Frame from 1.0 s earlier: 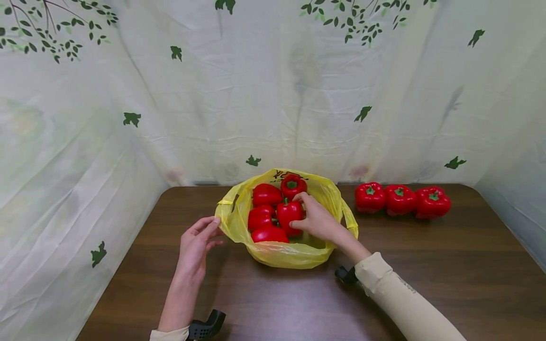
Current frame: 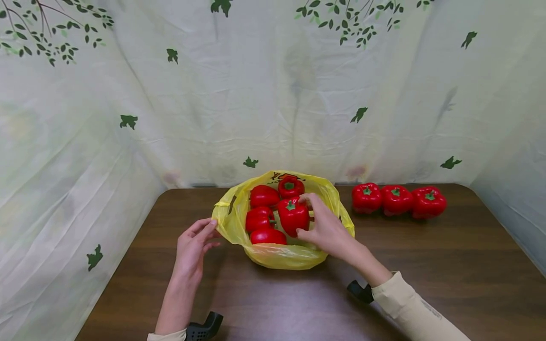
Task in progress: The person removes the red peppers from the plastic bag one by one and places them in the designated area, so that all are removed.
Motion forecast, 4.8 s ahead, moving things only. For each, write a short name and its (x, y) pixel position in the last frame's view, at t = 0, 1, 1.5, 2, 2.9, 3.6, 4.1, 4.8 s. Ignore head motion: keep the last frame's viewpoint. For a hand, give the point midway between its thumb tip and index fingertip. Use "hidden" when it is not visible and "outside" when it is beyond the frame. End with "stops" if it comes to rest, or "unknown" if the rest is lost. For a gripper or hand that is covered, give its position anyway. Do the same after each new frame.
red bell pepper: (293, 216) (319, 214) (348, 215) (384, 215) (457, 215) (479, 213) (472, 211) (463, 205)
right hand: (289, 216) (315, 216) (344, 218) (379, 218) (452, 217) (478, 213) (472, 211) (461, 204)

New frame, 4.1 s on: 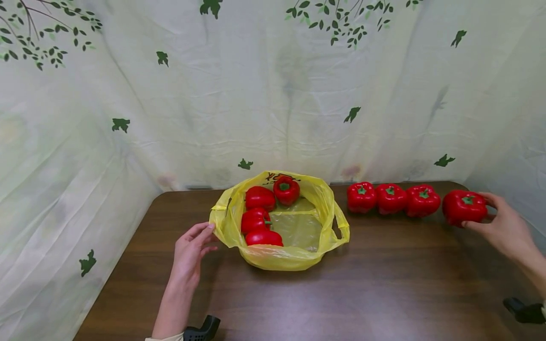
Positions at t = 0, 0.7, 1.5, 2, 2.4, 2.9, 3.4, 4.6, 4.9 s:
red bell pepper: (464, 208) (455, 203) stops
right hand: (465, 209) (454, 201) (452, 200) (462, 200) (456, 197) (414, 197) (372, 204) (298, 231) (285, 233)

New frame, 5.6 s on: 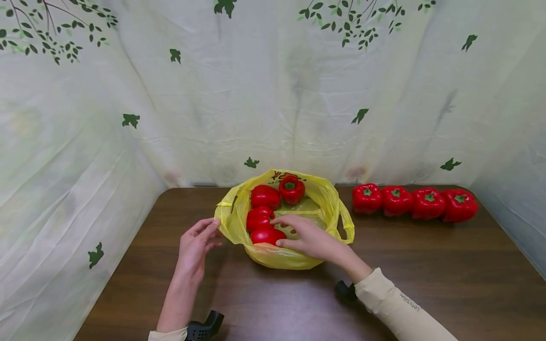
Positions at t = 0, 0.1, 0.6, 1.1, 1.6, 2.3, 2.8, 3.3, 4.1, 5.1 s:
red bell pepper: (269, 237) (269, 237) (271, 238) (275, 240) (280, 239) (292, 222) (312, 217) (340, 216) (374, 220) (374, 221)
right hand: (267, 234) (264, 235) (261, 238) (262, 241) (269, 240) (282, 221) (302, 218) (331, 219) (365, 222) (367, 222)

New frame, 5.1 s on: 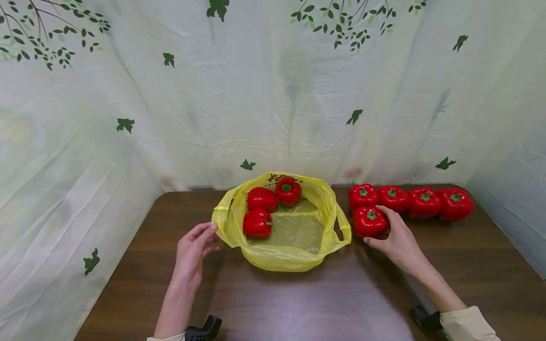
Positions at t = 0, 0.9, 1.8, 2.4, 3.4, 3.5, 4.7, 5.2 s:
red bell pepper: (257, 224) (257, 224) (257, 224) (257, 224) (257, 224) (256, 223) (258, 226) (267, 218)
right hand: (363, 222) (351, 213) (292, 220) (270, 222) (254, 221) (253, 221) (256, 224) (263, 217)

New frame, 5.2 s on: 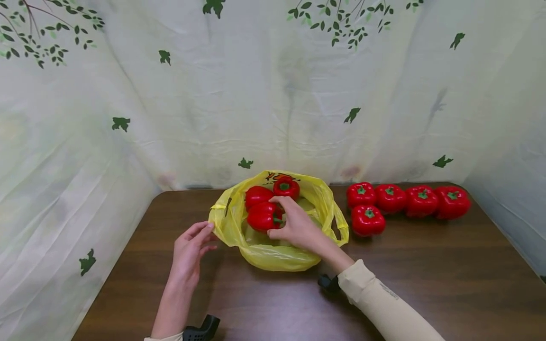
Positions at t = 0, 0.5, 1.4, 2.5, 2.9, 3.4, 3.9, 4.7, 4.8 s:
red bell pepper: (264, 217) (277, 217) (321, 217) (389, 216) (407, 216) (410, 219) (405, 223) (400, 222) (400, 222)
right hand: (261, 216) (271, 217) (312, 218) (376, 218) (392, 215) (397, 218) stops

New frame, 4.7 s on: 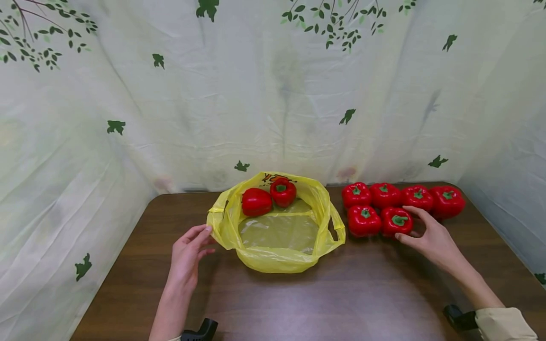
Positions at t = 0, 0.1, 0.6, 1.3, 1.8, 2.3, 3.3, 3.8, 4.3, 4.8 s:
red bell pepper: (283, 191) (283, 191) (283, 191) (283, 191) (283, 191) (283, 191) (283, 191) (281, 192) (281, 194) (278, 202)
right hand: (391, 221) (391, 222) (390, 223) (383, 209) (340, 211) (304, 207) (280, 193) (279, 194) (277, 195) (275, 202)

